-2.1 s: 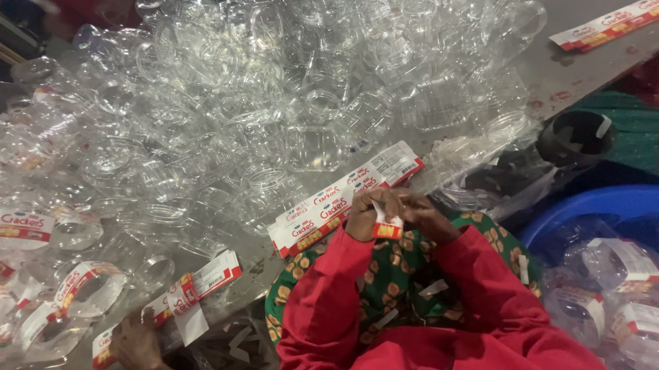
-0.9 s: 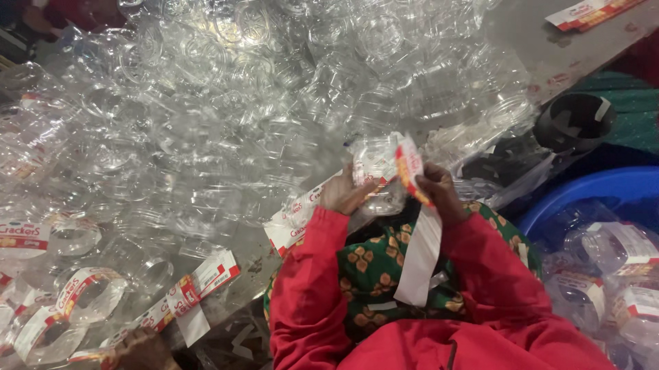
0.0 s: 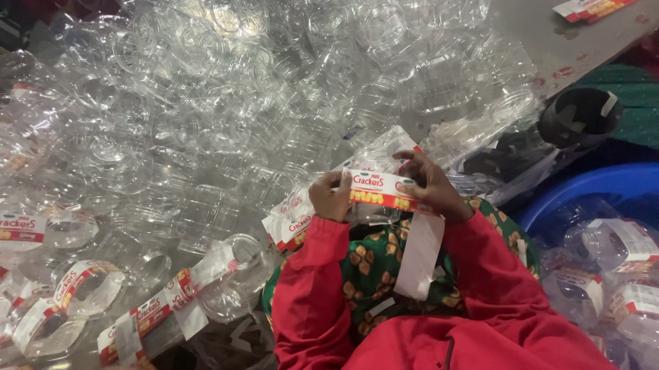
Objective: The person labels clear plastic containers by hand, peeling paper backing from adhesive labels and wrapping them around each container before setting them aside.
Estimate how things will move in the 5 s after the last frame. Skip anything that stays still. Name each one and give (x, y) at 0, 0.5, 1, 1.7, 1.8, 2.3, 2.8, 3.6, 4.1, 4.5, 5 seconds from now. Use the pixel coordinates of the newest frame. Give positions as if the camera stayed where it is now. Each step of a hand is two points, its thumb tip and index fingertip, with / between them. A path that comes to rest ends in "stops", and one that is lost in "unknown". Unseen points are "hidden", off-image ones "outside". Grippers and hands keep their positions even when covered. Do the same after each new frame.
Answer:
clear plastic jar: (373, 187) (374, 184) (388, 177) (393, 162) (394, 165) (404, 171) (405, 173) (381, 165) (396, 169) (559, 178) (613, 285)
red and white Crackers label: (391, 193) (378, 183) (390, 168) (397, 157) (401, 159) (416, 160) (419, 167) (379, 165) (399, 168) (540, 177) (617, 288)
left hand: (347, 174)/(343, 175) (347, 172)/(347, 176) (355, 175)/(355, 168) (384, 189)/(362, 194) (387, 191)/(367, 196) (404, 195)/(387, 201) (396, 195)/(379, 187) (350, 175)/(347, 178) (374, 183)/(366, 187) (378, 186)/(366, 167) (373, 189)/(369, 180)
right hand: (400, 189)/(396, 159) (398, 180)/(398, 165) (382, 193)/(379, 168) (399, 185)/(423, 157) (402, 179)/(419, 176) (420, 177)/(427, 172) (458, 157)/(426, 146) (474, 174)/(472, 153) (421, 194)/(433, 129) (553, 193)/(602, 143) (536, 232)/(548, 217)

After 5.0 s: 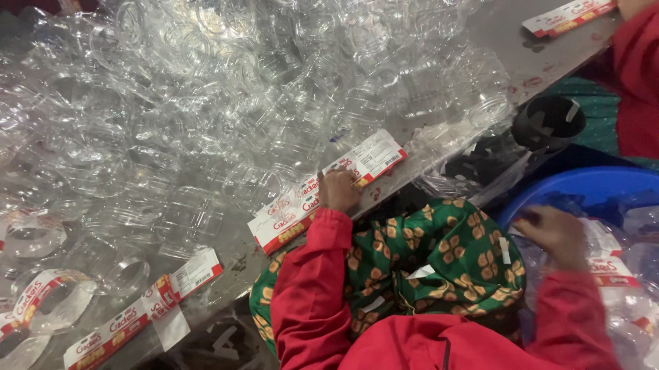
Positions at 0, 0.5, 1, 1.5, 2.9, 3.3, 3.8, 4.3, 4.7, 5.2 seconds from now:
red and white Crackers label: (327, 203) (324, 197) (318, 208) (312, 221) (357, 268) (356, 268) (354, 267) (356, 263) (362, 249) (374, 239)
left hand: (359, 189)/(354, 180) (349, 174)/(346, 165) (363, 194)/(362, 189) (369, 205)/(367, 203) (373, 230)/(364, 202) (354, 210)/(350, 210) (364, 202)/(362, 196) (363, 209)/(364, 202) (362, 192)/(361, 185) (326, 154)/(330, 139)
right hand: (512, 227)/(523, 212) (375, 170)/(365, 158) (392, 183)/(382, 175) (377, 195)/(365, 183) (369, 223)/(367, 213) (369, 204)/(364, 198) (367, 195)/(368, 191) (385, 184)/(394, 191) (455, 179)/(451, 172) (381, 190)/(376, 191)

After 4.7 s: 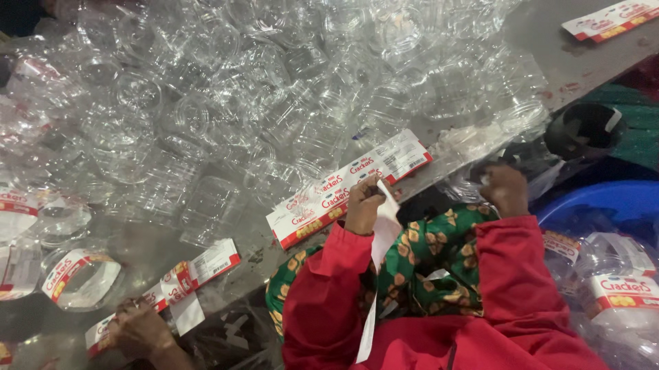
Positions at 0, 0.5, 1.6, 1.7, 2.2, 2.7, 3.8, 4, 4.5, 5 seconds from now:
clear plastic jar: (318, 147) (318, 147) (403, 189) (395, 191) (388, 188) (395, 188) (409, 163) (410, 166) (414, 179) (493, 173)
red and white Crackers label: (381, 252) (401, 240) (435, 215) (422, 209) (396, 185) (400, 184) (419, 158) (423, 157) (431, 171) (498, 171)
left hand: (385, 194)/(385, 187) (352, 154)/(357, 138) (423, 207)/(403, 186) (391, 189)/(383, 178) (362, 176)/(362, 180) (361, 175)/(353, 164) (399, 196)/(378, 193) (401, 196)/(388, 197) (409, 203)/(393, 203) (404, 190)/(393, 175)
right hand: (482, 186)/(477, 179) (407, 193)/(401, 194) (429, 176)/(425, 169) (408, 200)/(404, 183) (420, 183)/(408, 158) (405, 197)/(402, 173) (414, 186)/(434, 180) (419, 189)/(437, 188) (436, 176)/(451, 156) (502, 178)/(521, 143)

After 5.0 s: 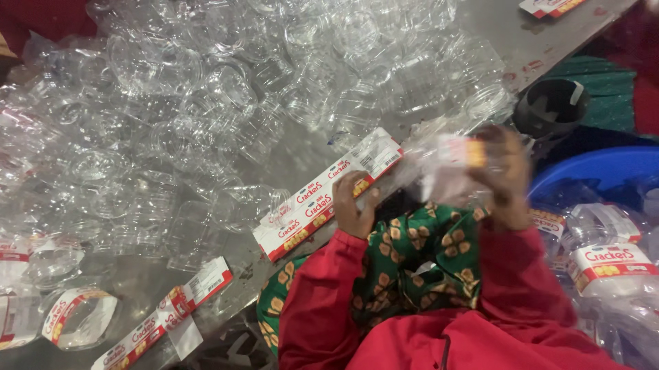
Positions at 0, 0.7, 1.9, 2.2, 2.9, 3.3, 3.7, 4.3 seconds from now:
clear plastic jar: (453, 166) (605, 191) stops
red and white Crackers label: (456, 164) (613, 186) (612, 193) stops
red and white Crackers label: hidden (326, 207) (326, 207) (324, 206) (322, 171) (315, 178) (326, 186) (357, 186)
left hand: (377, 192)/(364, 178) (358, 195)/(345, 176) (351, 193)/(347, 181) (348, 197)/(348, 192) (302, 185)/(307, 174) (362, 194)/(348, 173) (371, 205)/(369, 192) (368, 200)/(371, 185)
right hand: (464, 170)/(481, 132) (549, 209)/(572, 190) (370, 176)/(358, 165) (371, 179)/(359, 166) (376, 155)/(376, 152) (380, 193)/(367, 179) (377, 193)/(375, 184) (405, 170)/(397, 170)

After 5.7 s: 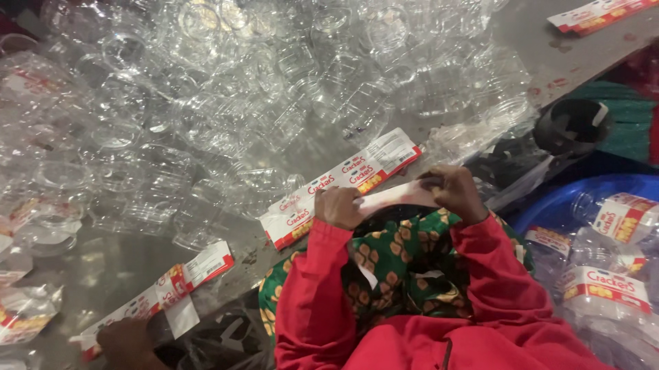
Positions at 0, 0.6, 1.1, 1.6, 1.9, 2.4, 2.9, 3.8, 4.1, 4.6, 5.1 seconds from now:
clear plastic jar: (359, 112) (359, 112) (359, 112) (359, 112) (359, 112) (371, 98) (368, 162) (376, 174) (378, 177) (391, 176) (384, 153)
red and white Crackers label: (379, 200) (364, 231) (372, 242) (374, 234) (386, 223) (436, 205) (495, 200) (379, 171) (379, 173) (392, 166) (389, 153)
left hand: (363, 204)/(367, 194) (402, 212)/(389, 201) (387, 212)/(388, 202) (377, 196)/(378, 191) (391, 201)/(387, 203) (383, 119)/(353, 83) (380, 174)/(355, 148) (347, 166)/(344, 171) (350, 168)/(346, 167) (363, 180)/(354, 169) (373, 187)/(351, 183)
right hand: (425, 184)/(417, 174) (395, 196)/(397, 187) (392, 199)/(392, 190) (468, 169)/(468, 161) (401, 209)/(384, 198) (467, 160)/(464, 151) (536, 157)/(532, 148) (403, 172)/(397, 147) (399, 178)/(398, 153) (381, 186)/(385, 155) (395, 186)/(431, 139)

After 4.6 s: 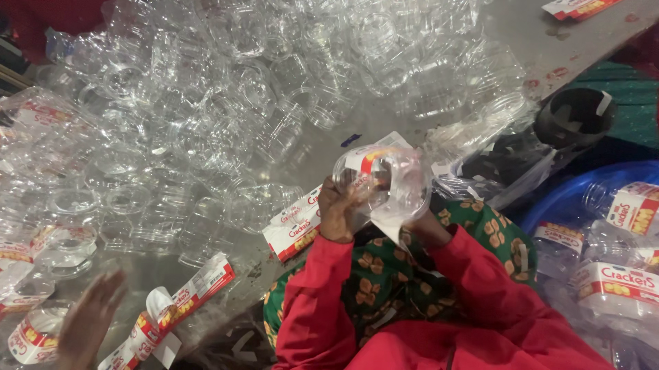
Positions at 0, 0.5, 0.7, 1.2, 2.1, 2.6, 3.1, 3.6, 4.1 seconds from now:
clear plastic jar: (381, 183) (369, 161) (369, 163) (388, 174) (424, 204) (565, 253) outside hidden hidden
red and white Crackers label: (381, 173) (374, 161) (372, 155) (402, 164) (426, 204) (570, 251) outside hidden hidden
left hand: (355, 188)/(345, 177) (365, 194)/(343, 192) (367, 193)/(345, 195) (391, 202)/(379, 205) (374, 189)/(374, 184) (376, 191)/(353, 168) (362, 191)/(361, 189) (349, 183)/(347, 169) (347, 177)/(349, 176)
right hand: (375, 192)/(376, 161) (385, 193)/(418, 143) (385, 194)/(405, 174) (407, 186)/(416, 178) (416, 224)/(434, 177) unknown

